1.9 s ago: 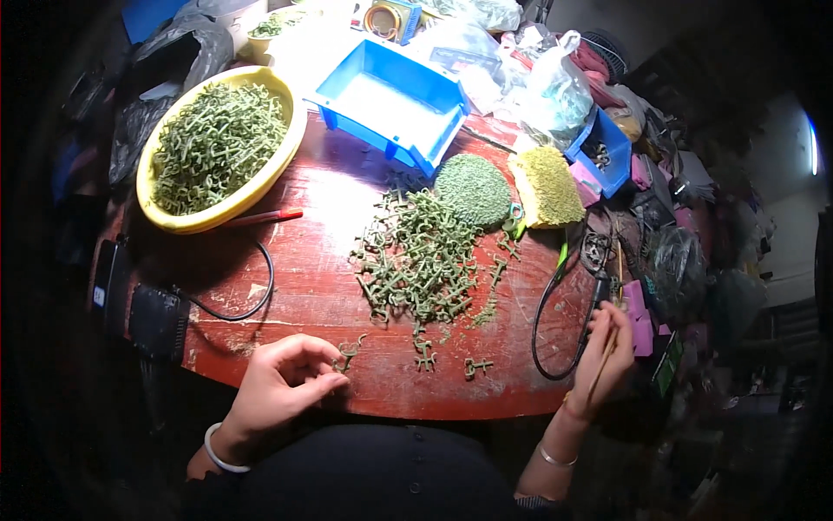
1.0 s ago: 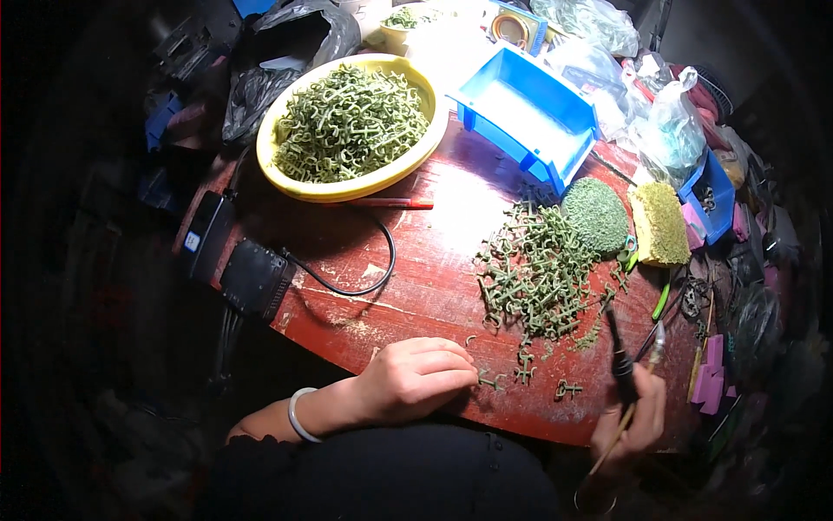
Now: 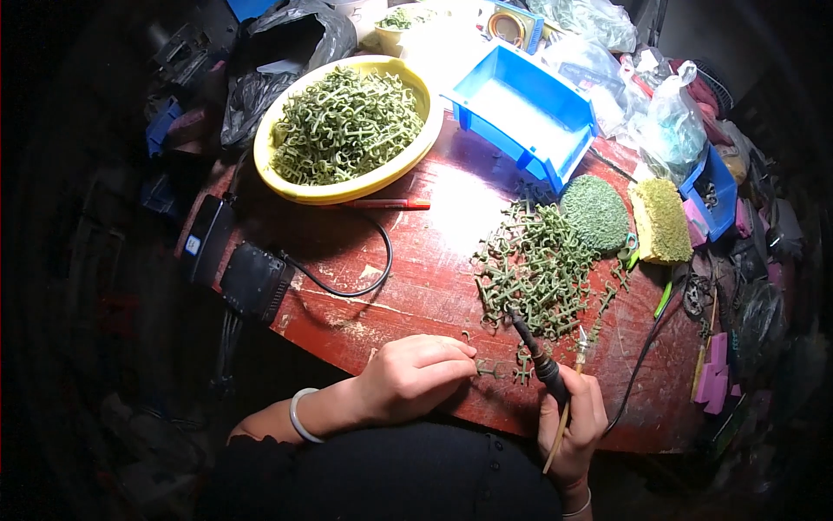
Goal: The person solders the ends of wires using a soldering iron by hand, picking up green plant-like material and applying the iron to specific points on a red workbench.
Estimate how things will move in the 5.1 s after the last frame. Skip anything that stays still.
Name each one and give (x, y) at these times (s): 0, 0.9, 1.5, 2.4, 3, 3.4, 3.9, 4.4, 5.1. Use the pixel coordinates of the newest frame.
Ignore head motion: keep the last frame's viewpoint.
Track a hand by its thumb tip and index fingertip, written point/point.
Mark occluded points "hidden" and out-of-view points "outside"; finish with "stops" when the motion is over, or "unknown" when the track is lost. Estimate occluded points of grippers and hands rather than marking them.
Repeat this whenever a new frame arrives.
black soldering iron: (548, 371) (549, 367) (551, 368) (538, 389) (540, 398) (537, 398) stops
wooden-handled craft knife: (566, 410) (569, 406) (569, 403) (567, 420) (569, 427) (565, 432) stops
small green branched piece: (484, 369) (470, 338) (490, 368) (474, 345) stops
left hand: (459, 378)/(469, 368) (447, 352)/(454, 338) (462, 377)/(472, 365) (452, 360)/(456, 350) (458, 363)/(463, 353) (456, 367)/(463, 356) (455, 365)/(463, 356) stops
right hand: (547, 390)/(559, 364) (550, 384)/(560, 366) (551, 384)/(562, 364) (541, 405)/(559, 382) (546, 411)/(559, 396) (541, 413)/(556, 392) stops

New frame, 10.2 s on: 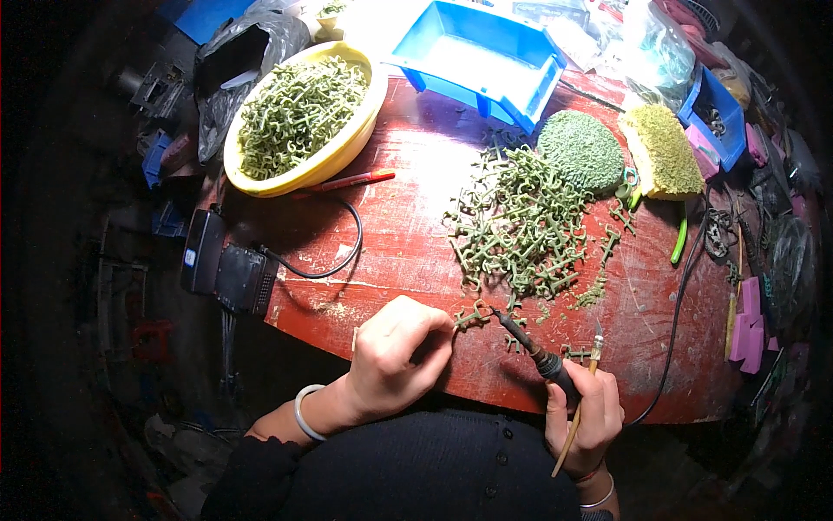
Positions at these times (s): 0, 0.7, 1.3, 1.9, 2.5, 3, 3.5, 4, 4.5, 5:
black soldering iron: (549, 366) (555, 364) (559, 363) (567, 359) stops
wooden-handled craft knife: (579, 406) (583, 405) (587, 404) (593, 402) stops
left hand: (442, 335)/(448, 326) (443, 334)/(446, 326) (439, 329)/(434, 319) stops

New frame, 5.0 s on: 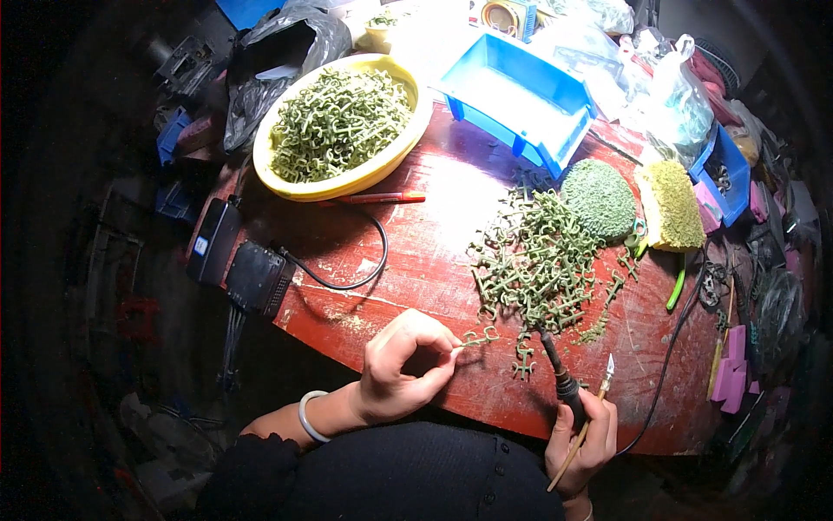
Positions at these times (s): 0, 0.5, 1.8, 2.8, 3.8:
black soldering iron: (566, 387) (568, 386) (607, 380) (588, 384) (717, 327)
wooden-handled craft knife: (586, 427) (586, 428) (618, 428) (604, 426) (719, 342)
small green branched piece: (479, 337) (385, 183) hidden hidden hidden
left hand: (451, 354)/(447, 344) (368, 215)/(347, 214) (349, 166)/(335, 168) (357, 164)/(345, 162) (473, 316)/(484, 307)
right hand: (564, 403)/(581, 393) (565, 402)/(582, 389) (599, 399)/(616, 386) (587, 402)/(603, 387) (708, 344)/(711, 328)

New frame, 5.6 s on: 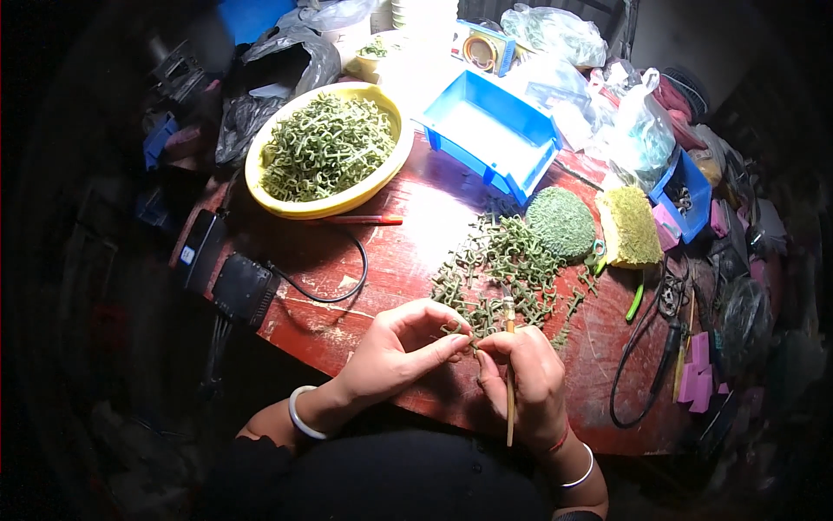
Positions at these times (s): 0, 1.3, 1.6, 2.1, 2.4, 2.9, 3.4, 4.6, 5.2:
wooden-handled craft knife: (510, 371) (539, 364) (545, 350) (526, 328) (528, 333) (524, 334) (468, 381) (504, 405) (533, 391)
small green branched piece: (465, 339) (441, 353) (447, 360) (438, 350) (436, 353) (434, 354) (416, 346) (417, 345) (433, 353)
left hand: (457, 346)/(464, 326) (437, 366)/(451, 348) (435, 371)/(450, 353) (424, 368)/(431, 342) (420, 360)/(423, 336) (416, 359)/(419, 337) (400, 351)/(399, 336) (402, 356)/(408, 329) (420, 365)/(439, 344)
right hand: (488, 352)/(490, 345) (516, 359)/(524, 333) (532, 338)/(533, 321) (517, 315)/(516, 304) (517, 316)/(519, 311) (513, 323)/(519, 314) (459, 368)/(463, 357) (471, 392)/(475, 353) (492, 377)/(488, 359)

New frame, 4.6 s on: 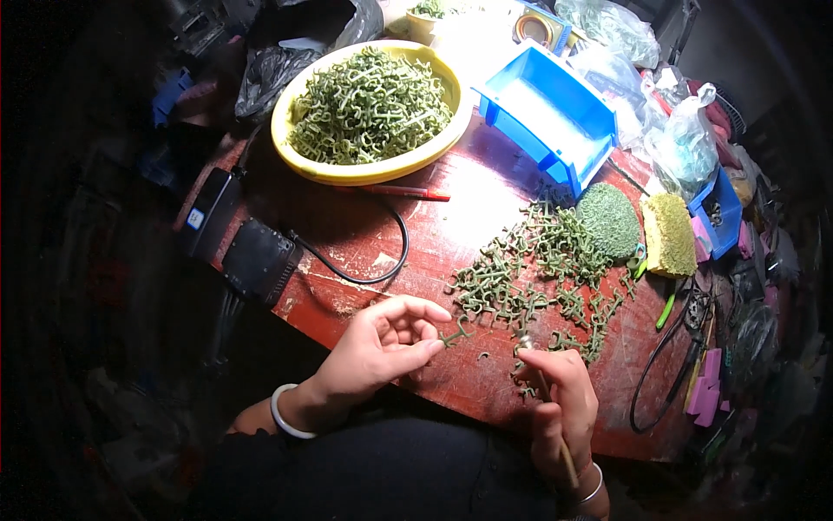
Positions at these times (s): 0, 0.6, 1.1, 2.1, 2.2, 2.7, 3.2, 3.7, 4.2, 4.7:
black soldering iron: (692, 352) (692, 352) (692, 352) (652, 297) (650, 296) (615, 355) (550, 387) (542, 389) (537, 392) (535, 391)
wooden-handled craft knife: (549, 410) (572, 395) (655, 410) (657, 349) (655, 348) (630, 408) (573, 428) (565, 430) (559, 433) (558, 434)
small green branched piece: (454, 337) (472, 347) (483, 352) (483, 385) (486, 388) (489, 385) (485, 370) (483, 365) stops
left hand: (438, 349)/(445, 318) (460, 360)/(476, 336) (461, 365)/(472, 340) (453, 388)/(466, 377) (454, 390)/(467, 380) (460, 391)/(472, 379) (459, 375)/(467, 364) (447, 366)/(467, 359) stops
right hand: (517, 396)/(522, 352) (532, 377)/(530, 358) (652, 370)/(653, 356) (652, 317)/(665, 307) (651, 317)/(664, 306) (618, 374)/(632, 358) (554, 406)/(571, 388) (544, 411)/(564, 390) stops

